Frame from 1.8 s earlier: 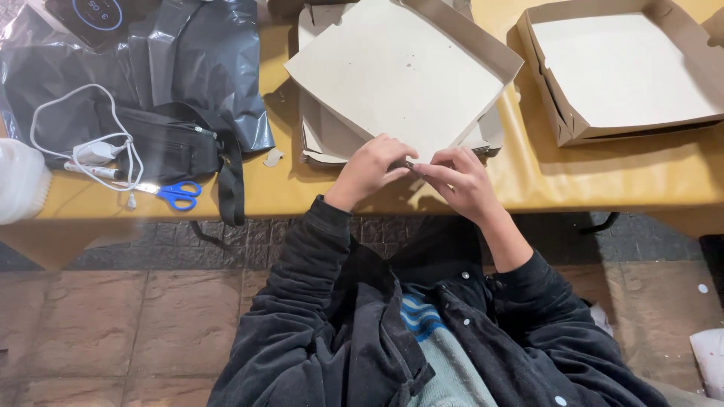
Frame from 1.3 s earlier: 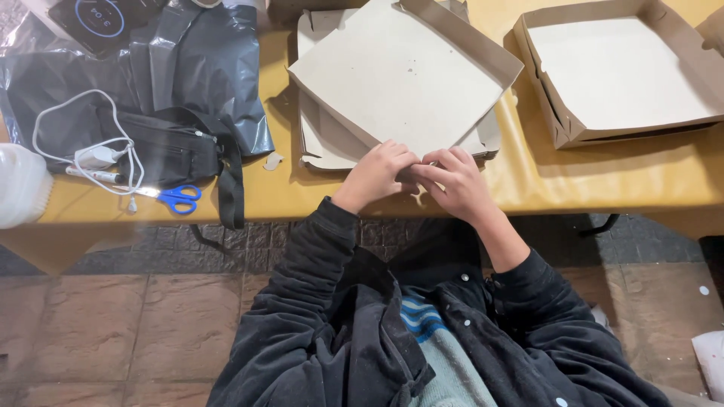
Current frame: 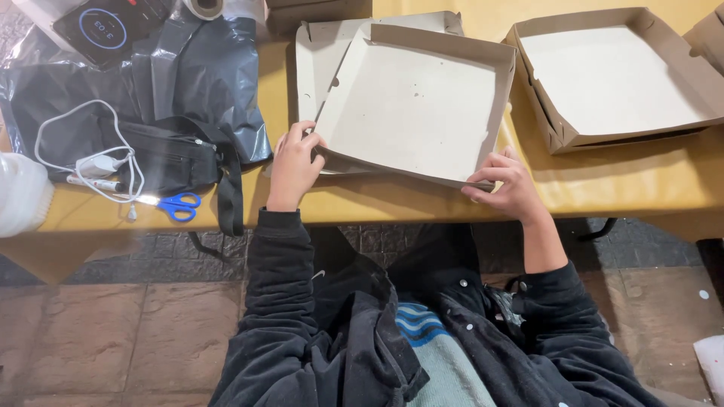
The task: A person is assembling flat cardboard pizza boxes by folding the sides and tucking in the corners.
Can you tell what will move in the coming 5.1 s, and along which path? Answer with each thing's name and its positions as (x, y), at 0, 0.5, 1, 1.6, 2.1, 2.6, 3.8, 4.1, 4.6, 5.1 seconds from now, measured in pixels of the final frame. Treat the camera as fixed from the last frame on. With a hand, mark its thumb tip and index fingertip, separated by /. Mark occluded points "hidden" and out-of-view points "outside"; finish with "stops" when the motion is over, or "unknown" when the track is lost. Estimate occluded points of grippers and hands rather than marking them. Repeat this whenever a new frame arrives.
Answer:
cardboard pizza box tray: (414, 104) (400, 101) (405, 103) (416, 102) (416, 101) (418, 104) (408, 102) (413, 107) (422, 106) (422, 103)
left hand: (318, 156)/(322, 151) (333, 179)/(337, 178) (377, 201)/(378, 187) (403, 206)/(412, 165) (402, 206)/(416, 170) (384, 192)/(399, 158) (343, 182)/(339, 177) (372, 203)/(369, 194) (396, 209)/(394, 189) (405, 217)/(399, 177)
right hand: (462, 190)/(467, 183) (488, 154)/(491, 140) (451, 165)/(459, 135) (403, 199)/(400, 194) (402, 196)/(401, 186) (400, 202)/(408, 181) (489, 165)/(485, 150) (464, 167)/(464, 145) (399, 200)/(392, 191) (398, 203)/(390, 196)

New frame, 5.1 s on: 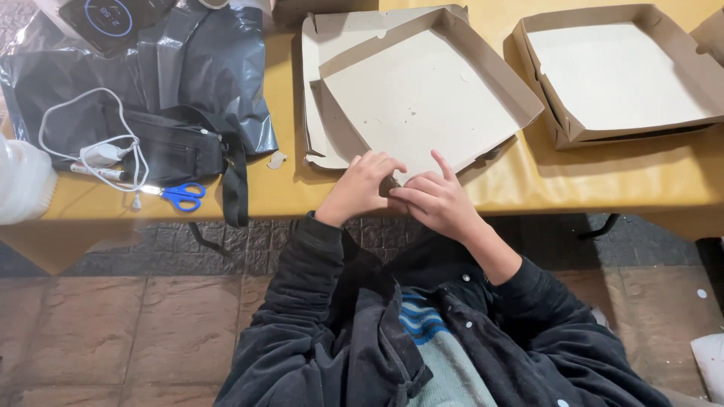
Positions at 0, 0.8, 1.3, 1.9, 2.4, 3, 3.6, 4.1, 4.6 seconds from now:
cardboard pizza box tray: (428, 98) (432, 95) (420, 85) (494, 63) (608, 43) (640, 38) (624, 58) stops
left hand: (408, 212)/(403, 173) (406, 198)/(398, 175) (394, 189)/(389, 174) (439, 173)/(430, 169) (549, 143)/(544, 137) (593, 120)/(590, 114) (588, 120)/(595, 103) (579, 133)/(582, 113) (517, 133)/(523, 118)
right hand: (402, 199)/(394, 192) (403, 182)/(403, 173) (462, 161)/(469, 146) (577, 127)/(587, 115) (717, 114)/(709, 109) outside outside/(722, 104) outside (463, 178)/(446, 144)

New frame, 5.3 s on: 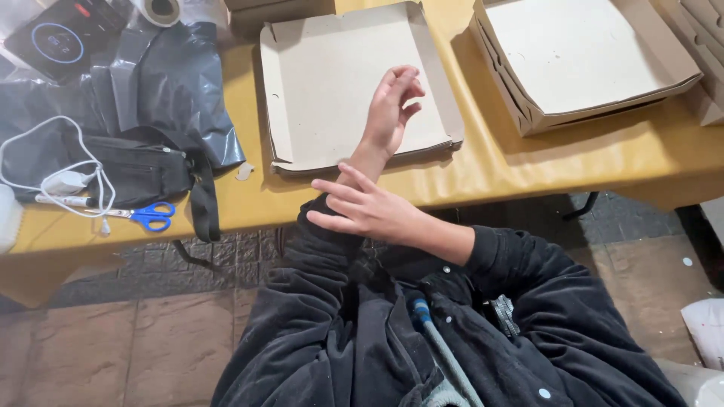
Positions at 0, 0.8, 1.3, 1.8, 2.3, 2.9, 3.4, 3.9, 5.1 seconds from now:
cardboard pizza box tray: (353, 88) (359, 89) (360, 84) (353, 97) (360, 109) (363, 112) (369, 110) (371, 103) (380, 96)
left hand: (411, 72)/(415, 73) (387, 158)/(388, 149) (390, 137)/(387, 137) (389, 152)/(386, 151) (391, 173)/(389, 170) (319, 200)/(320, 199) (369, 211)/(372, 196) (377, 210)/(378, 182) (387, 200)/(384, 172)
right hand: (342, 209)/(307, 216) (451, 145)/(453, 127) (471, 122)/(470, 114) (454, 131)/(459, 125) (450, 149)/(454, 135) (474, 136)/(475, 125) (422, 173)/(431, 152) (380, 203)/(375, 198) (376, 183)/(375, 177)

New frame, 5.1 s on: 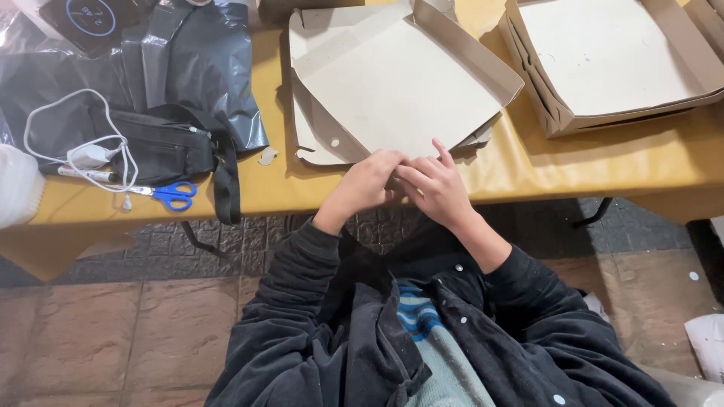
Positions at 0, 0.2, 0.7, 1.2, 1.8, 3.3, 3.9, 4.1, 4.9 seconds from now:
cardboard pizza box tray: (405, 90) (410, 91) (404, 101) (405, 101) (406, 101) (405, 102) (413, 108) (408, 104) (422, 100)
left hand: (407, 195)/(406, 167) (401, 189)/(402, 162) (365, 176)/(368, 157) (331, 166)/(331, 166) (402, 202)/(404, 194) (383, 190)/(383, 162) (331, 171)/(329, 162) (333, 175)/(334, 174) (403, 205)/(409, 173)
right hand: (398, 177)/(398, 171) (401, 178)/(403, 172) (413, 191)/(421, 178) (474, 173)/(470, 168) (431, 173)/(424, 164) (410, 198)/(417, 184) (469, 189)/(468, 183) (482, 174)/(479, 172) (396, 194)/(385, 189)

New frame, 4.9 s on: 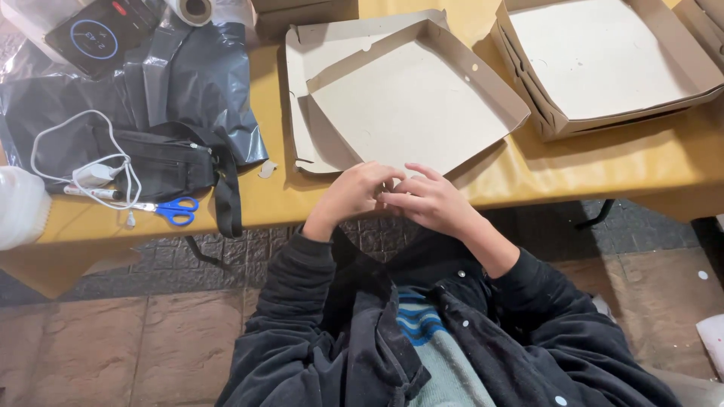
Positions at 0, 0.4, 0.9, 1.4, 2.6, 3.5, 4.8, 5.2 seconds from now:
cardboard pizza box tray: (416, 109) (414, 107) (416, 104) (408, 92) (647, 35) (614, 43) stops
cardboard pizza box tray: (320, 138) (320, 138) (320, 138) (320, 138) (320, 138) (320, 138) (320, 138) (395, 75)
left hand: (401, 212)/(406, 181) (400, 225)/(408, 176) (399, 219)/(398, 185) (391, 191)/(381, 182) (589, 125)/(581, 110) (589, 115)/(574, 105) (419, 169)/(417, 150) (393, 159)/(391, 158)
right hand: (394, 202)/(383, 197) (394, 208)/(387, 204) (389, 194)/(386, 187) (443, 172)/(450, 159) (582, 133)/(636, 103) (569, 136)/(586, 125) (489, 144)/(492, 130) (496, 137)/(482, 129)

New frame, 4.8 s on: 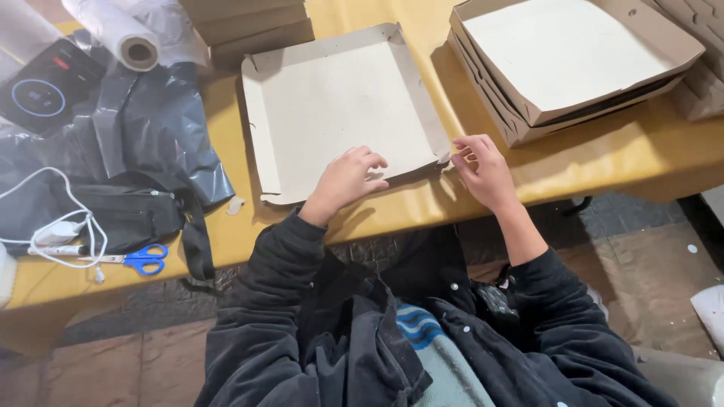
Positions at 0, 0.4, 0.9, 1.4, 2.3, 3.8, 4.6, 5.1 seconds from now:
left hand: (388, 187)/(384, 169) (359, 181)/(358, 180) (354, 180)/(356, 171) (354, 160)/(350, 160) (357, 174)/(353, 174) (299, 204)/(301, 202) (383, 223)/(380, 215) (391, 227)/(388, 201)
right hand: (454, 156)/(455, 142) (460, 148)/(446, 141) (460, 143)/(444, 136) (466, 124)/(454, 118) (438, 140)/(438, 133) (455, 144)/(454, 140) (411, 185)/(411, 173) (387, 219)/(383, 216)

